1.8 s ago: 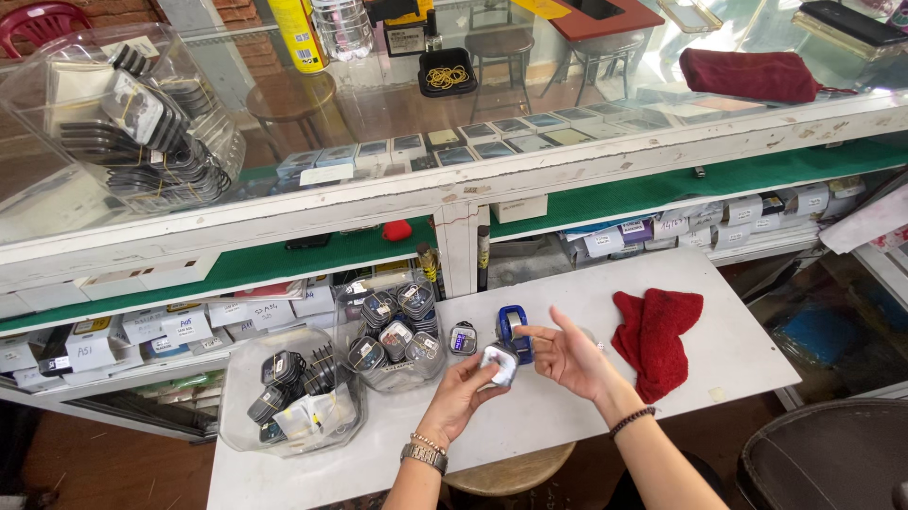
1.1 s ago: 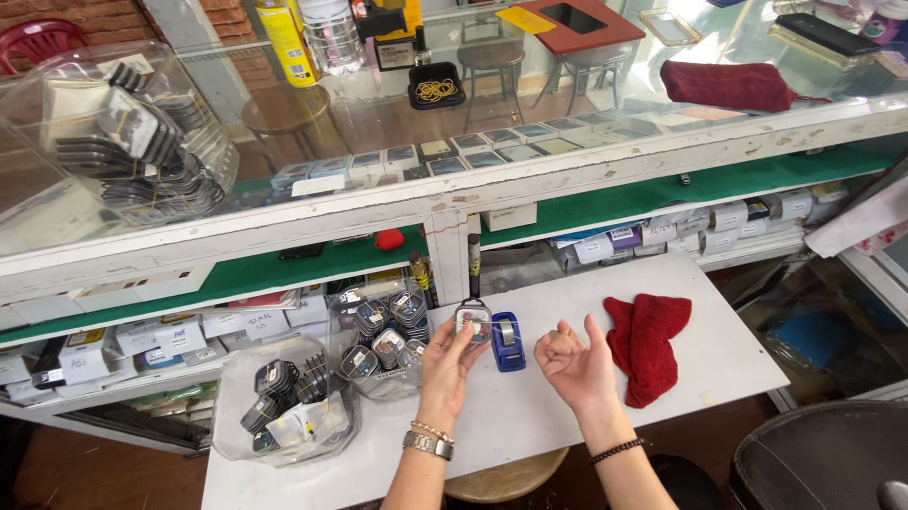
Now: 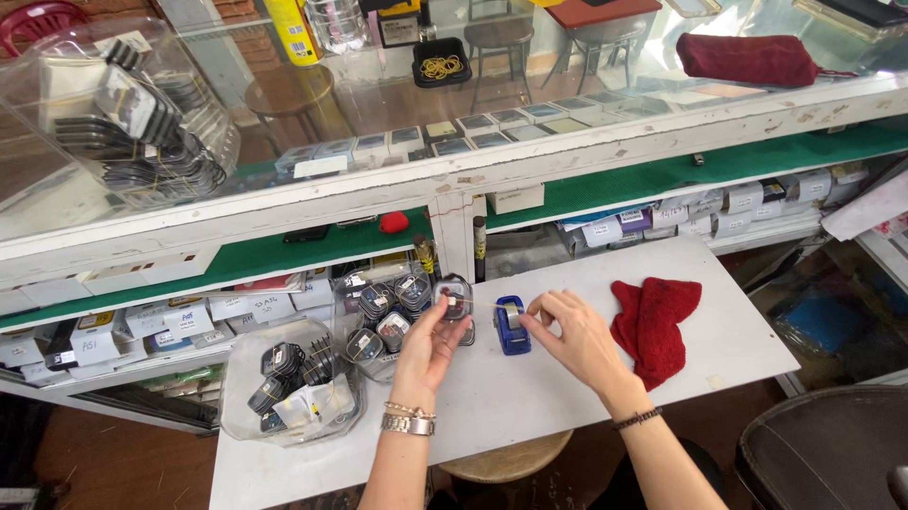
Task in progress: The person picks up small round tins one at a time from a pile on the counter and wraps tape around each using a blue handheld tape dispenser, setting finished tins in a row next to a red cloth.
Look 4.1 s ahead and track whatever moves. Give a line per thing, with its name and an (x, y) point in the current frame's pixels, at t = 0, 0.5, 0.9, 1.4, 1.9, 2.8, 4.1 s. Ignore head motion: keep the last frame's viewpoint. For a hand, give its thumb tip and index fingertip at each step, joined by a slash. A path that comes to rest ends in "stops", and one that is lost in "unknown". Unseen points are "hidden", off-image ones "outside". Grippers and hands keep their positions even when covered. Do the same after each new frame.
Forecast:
banded stack of small cases: (454, 297) (469, 303) (489, 318) (475, 324) (462, 328) (452, 303) (452, 303)
left hand: (441, 302)/(448, 301) (460, 307)/(458, 300) (480, 316)/(485, 305) (462, 349)/(468, 349) (464, 348)/(476, 346) (453, 334)/(470, 348) (357, 313)/(347, 294)
right hand: (528, 324)/(541, 324) (521, 299)/(505, 306) (505, 323)/(501, 306) (480, 318)/(485, 312) (459, 326)/(474, 322) (475, 273)/(473, 269) (458, 267)/(451, 265)

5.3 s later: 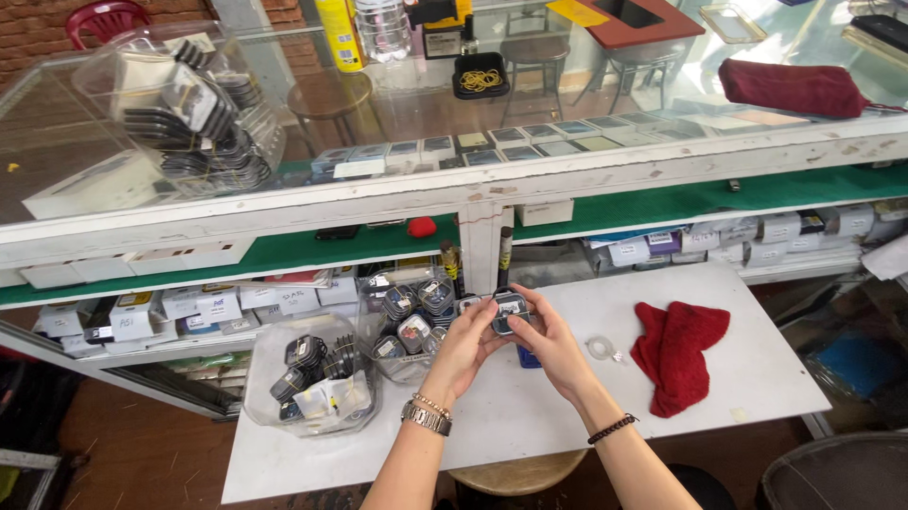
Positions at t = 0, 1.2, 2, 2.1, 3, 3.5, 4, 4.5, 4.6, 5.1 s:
blue tape dispenser: (528, 354) (528, 354) (536, 330) stops
small clear case with black loop: (509, 312) (494, 372) (479, 373) (479, 373) (479, 373) (479, 373) (489, 370) (501, 364) (502, 361) (510, 355)
stack of small dark cases: (508, 323) (500, 377) (485, 368) stops
left hand: (494, 308)/(493, 298) (489, 348)/(482, 349) (530, 364)/(529, 352) (535, 367)/(530, 351) (532, 361)/(526, 344) (534, 358)/(526, 342) (501, 377)/(478, 359) (501, 360)/(503, 351) (500, 357)/(507, 352) (508, 352)/(514, 341)
right hand: (515, 320)/(513, 289) (564, 343)/(570, 349) (531, 341)/(533, 349) (531, 341)/(535, 349) (543, 354)/(543, 368) (538, 358)/(545, 370) (539, 375)/(546, 379) (532, 371)/(531, 374) (536, 368)/(537, 371) (529, 360)/(539, 364)

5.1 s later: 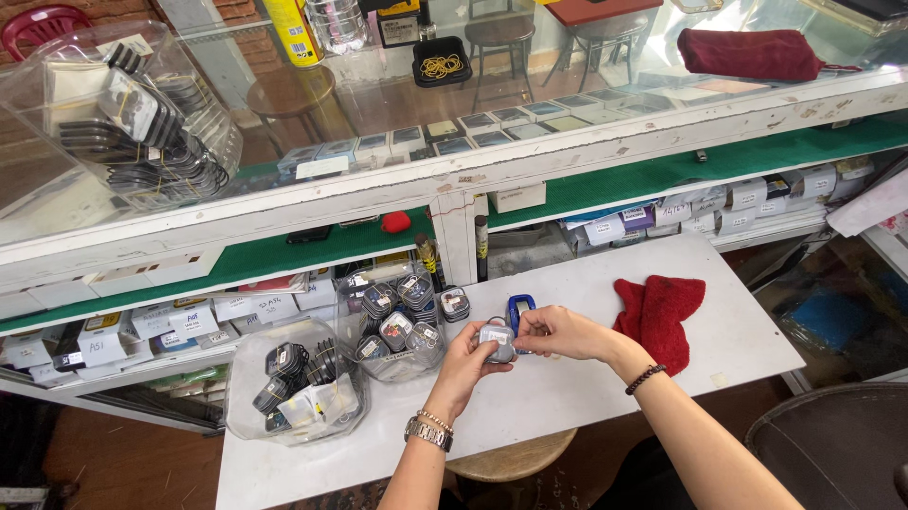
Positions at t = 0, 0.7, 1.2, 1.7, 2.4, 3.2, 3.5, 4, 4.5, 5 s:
small clear case with black loop: (497, 343) (494, 337) (484, 331) (476, 325) (477, 360) (517, 351) (514, 356) (510, 366) (497, 341) (493, 329)
left hand: (495, 341)/(500, 329) (509, 339)/(502, 324) (493, 328)/(489, 320) (487, 325)/(480, 314) (480, 351)/(484, 347) (522, 359)/(522, 345) (517, 362)/(520, 351) (506, 368)/(520, 351) (503, 350)/(499, 332) (491, 318)/(500, 318)
right hand: (515, 346)/(526, 349) (514, 339)/(528, 339) (508, 330)/(519, 311) (509, 339)/(506, 320) (495, 353)/(490, 377) (521, 324)/(529, 341) (525, 340)/(527, 355) (524, 342)/(530, 352) (542, 345)/(540, 347) (523, 336)/(519, 313)

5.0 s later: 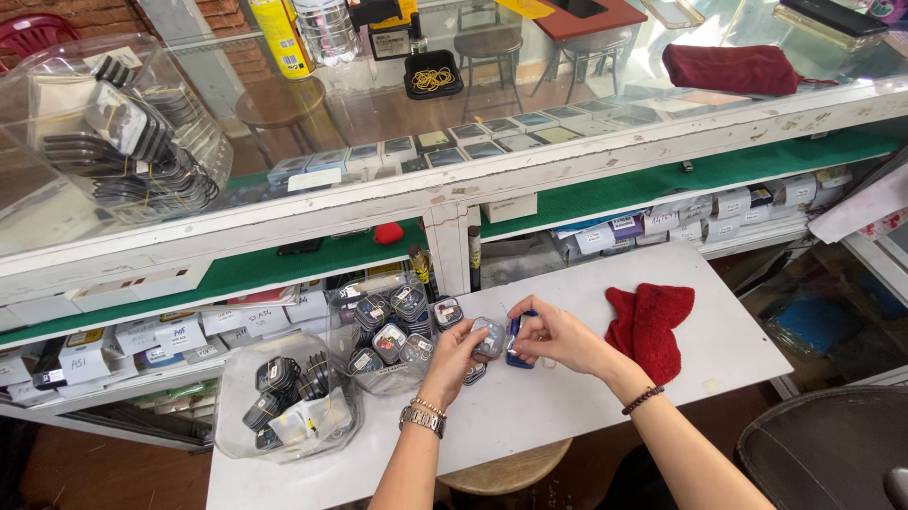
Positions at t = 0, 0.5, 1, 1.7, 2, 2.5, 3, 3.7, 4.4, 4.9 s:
small clear case with black loop: (487, 339) (488, 337) (484, 336) (473, 333) (478, 335) (484, 338) (494, 360) (481, 327) stops
left hand: (485, 328)/(493, 327) (486, 327)/(495, 326) (500, 340)/(496, 329) (483, 327)/(480, 322) (476, 325)/(486, 325) (483, 330)/(492, 324) (509, 360)/(503, 358) (479, 371)/(464, 336) (494, 379)/(465, 353) (517, 364)/(515, 347)
right hand: (517, 346)/(513, 323) (509, 350)/(504, 321) (505, 351)/(496, 310) (500, 328)/(496, 336) (498, 329)/(491, 328) (499, 335)/(489, 328) (509, 357)/(509, 343) (485, 323)/(484, 314) (536, 317)/(539, 316) (524, 342)/(525, 348)

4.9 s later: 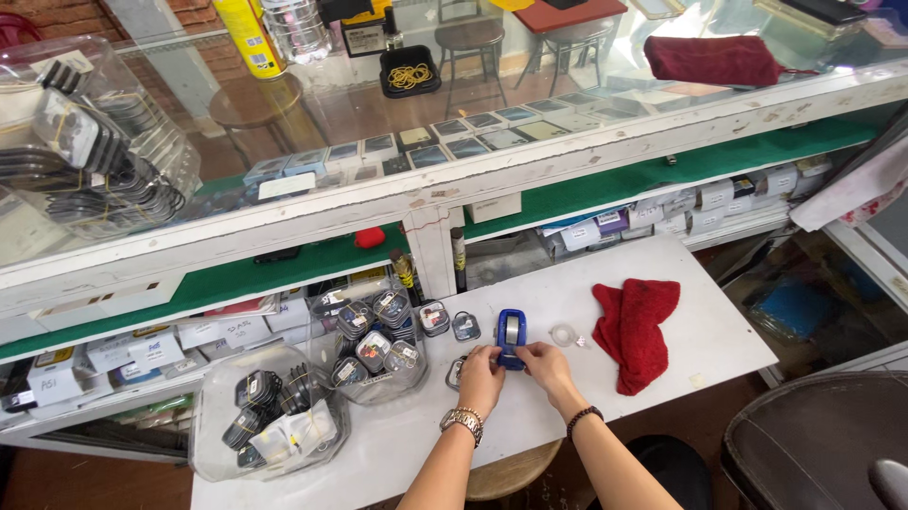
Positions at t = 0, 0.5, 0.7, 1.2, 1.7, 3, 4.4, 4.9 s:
small clear case with colorful insert: (457, 374) (457, 374) (457, 374) (457, 374) (464, 368) (471, 343) (462, 334) (461, 334)
left hand: (507, 364)/(504, 347) (521, 368)/(511, 363) (520, 368)/(510, 363) (518, 367)/(510, 362) (476, 373)/(449, 350) (451, 333)/(474, 327) (471, 328)/(468, 324) (456, 336)/(456, 325)
right hand: (513, 342)/(515, 347) (516, 349)/(523, 358) (524, 362)/(525, 372) (519, 361)/(522, 374) (517, 374)/(518, 378) (489, 351)/(497, 351) (482, 355)/(480, 326) (473, 348)/(461, 340)

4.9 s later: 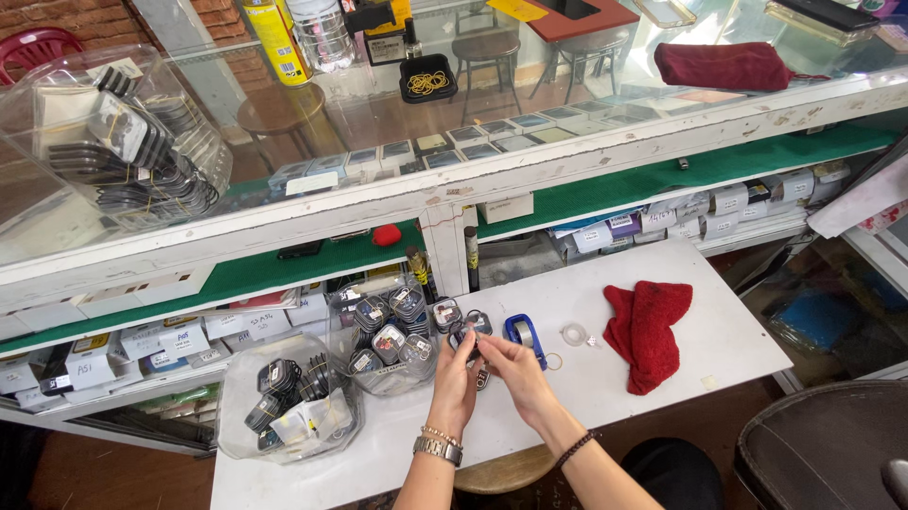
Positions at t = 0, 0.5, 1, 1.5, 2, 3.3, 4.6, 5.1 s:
small clear case with colorful insert: (472, 331) (482, 354) (512, 369) (511, 369) (513, 370) (488, 332) stops
left hand: (468, 333)/(468, 323) (496, 345)/(491, 343) (526, 377)/(524, 354) (525, 376)/(524, 355) (527, 374)/(523, 355) (492, 334)/(495, 320) (506, 334)/(505, 327) (500, 328)/(499, 319)
right hand: (485, 345)/(473, 338) (526, 347)/(517, 358) (524, 344)/(534, 351) (534, 358)/(537, 363) (534, 356)/(536, 361) (525, 327)/(524, 327) (513, 337)/(523, 325) (512, 324)/(515, 304)

